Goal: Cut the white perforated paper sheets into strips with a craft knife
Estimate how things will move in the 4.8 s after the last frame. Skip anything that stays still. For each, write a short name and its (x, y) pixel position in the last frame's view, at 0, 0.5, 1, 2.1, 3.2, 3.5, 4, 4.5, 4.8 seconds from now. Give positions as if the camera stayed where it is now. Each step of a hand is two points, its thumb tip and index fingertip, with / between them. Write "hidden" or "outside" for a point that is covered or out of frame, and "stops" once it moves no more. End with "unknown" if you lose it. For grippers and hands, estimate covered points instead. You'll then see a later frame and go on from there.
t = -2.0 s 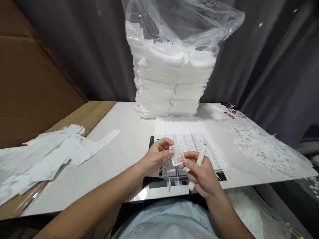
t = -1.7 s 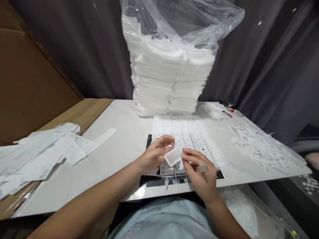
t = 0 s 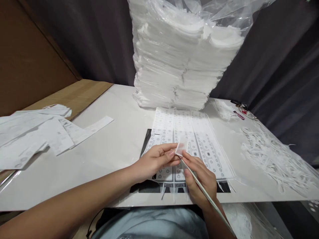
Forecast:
white craft knife: (204, 191) (196, 192) (192, 190) (167, 211) outside (175, 215) (185, 218) (196, 222) (201, 224)
small white paper offcut: (181, 149) (181, 147) (178, 152) (133, 189) (132, 190) (150, 183) hidden hidden hidden
left hand: (178, 153)/(183, 146) (178, 155)/(184, 146) (181, 158)/(184, 144) (122, 211)/(131, 207) (120, 208)/(130, 208) (120, 208)/(130, 207) (122, 207)/(128, 208) (125, 195)/(124, 201) (133, 195)/(135, 194)
right hand: (186, 172)/(182, 159) (183, 171)/(179, 159) (182, 168)/(177, 158) (144, 208)/(136, 208) (139, 206)/(135, 226) (161, 187)/(154, 181) unknown

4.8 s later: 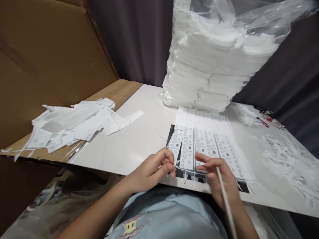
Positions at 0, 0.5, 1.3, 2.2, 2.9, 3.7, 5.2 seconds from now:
white craft knife: (224, 196) (245, 177) (270, 182) hidden (191, 180) (188, 184) (201, 175)
left hand: (171, 164)/(170, 165) (186, 149)/(191, 140) (175, 144)/(184, 127) (181, 144)/(185, 133) (169, 155)/(178, 148) (170, 152)/(172, 149) (173, 164)/(185, 140)
right hand: (209, 172)/(209, 165) (233, 150)/(245, 162) (266, 162)/(272, 172) unknown

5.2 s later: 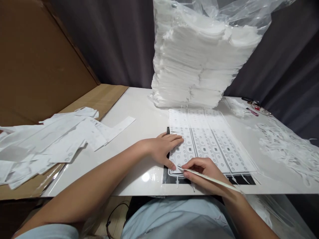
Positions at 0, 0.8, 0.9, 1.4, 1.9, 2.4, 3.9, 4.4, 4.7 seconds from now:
white craft knife: (209, 179) (203, 204) (197, 209) (228, 177) (223, 183) (251, 181) (230, 196) (267, 180) (263, 176)
left hand: (177, 171)/(184, 142) (176, 174)/(184, 140) (176, 173)/(185, 140) (185, 170)/(191, 139) (187, 174)/(192, 143) (186, 173)/(193, 143) (191, 184)/(207, 168) (202, 176)/(212, 164) (211, 173)/(219, 167)
right hand: (185, 171)/(182, 170) (182, 179)/(181, 184) (183, 178)/(181, 187) (200, 169)/(201, 175) (198, 174)/(196, 178) (219, 164)/(218, 169) (217, 174)/(213, 180) (229, 168)/(232, 172) (228, 166)/(230, 170)

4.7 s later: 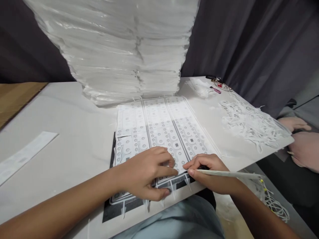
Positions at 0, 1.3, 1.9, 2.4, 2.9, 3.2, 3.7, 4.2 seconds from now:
white craft knife: (224, 174) (247, 167) (242, 174) (232, 201) (260, 171) (256, 172) (258, 173) (248, 186)
right hand: (191, 172)/(193, 176) (208, 160)/(213, 165) (206, 166)/(208, 170) (212, 166)/(207, 167) (219, 159)/(222, 165) (217, 160)/(218, 164) (216, 160)/(219, 166) (216, 165)/(215, 170)

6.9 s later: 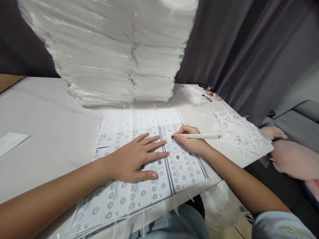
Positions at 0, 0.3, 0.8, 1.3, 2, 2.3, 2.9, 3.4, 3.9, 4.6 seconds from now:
white craft knife: (196, 136) (194, 136) (194, 138) (187, 153) (208, 142) (207, 137) (212, 139) (214, 136) (220, 134) (232, 130)
right hand: (175, 135)/(178, 138) (173, 136)/(176, 139) (173, 136)/(176, 139) (177, 136)/(175, 141) (192, 130)/(193, 131) (194, 128)/(193, 129) (194, 124)/(195, 126) (199, 121)/(199, 123) (202, 116)/(203, 119) (221, 113)/(226, 114)

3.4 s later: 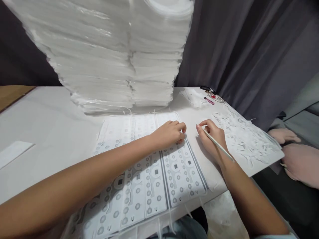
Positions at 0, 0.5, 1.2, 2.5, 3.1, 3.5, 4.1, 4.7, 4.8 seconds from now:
white craft knife: (216, 143) (222, 142) (235, 137) (180, 142) (172, 177) (182, 144) (184, 151) (179, 176) (183, 166)
white perforated paper sheet: (140, 159) (140, 159) (144, 164) (142, 174) stops
left hand: (179, 138)/(179, 142) (179, 140)/(180, 142) (176, 176)/(189, 169) (157, 232)/(173, 188) (163, 232)/(174, 188) (166, 230)/(176, 187) (165, 229)/(176, 188) outside/(176, 189) outside/(175, 189)
right hand: (199, 127)/(200, 129) (202, 122)/(203, 125) (223, 119)/(228, 120) (156, 148)/(163, 153) (157, 161)/(161, 168) (156, 144)/(165, 151) (158, 155)/(163, 160) (164, 159)/(165, 166) (166, 151)/(167, 156)

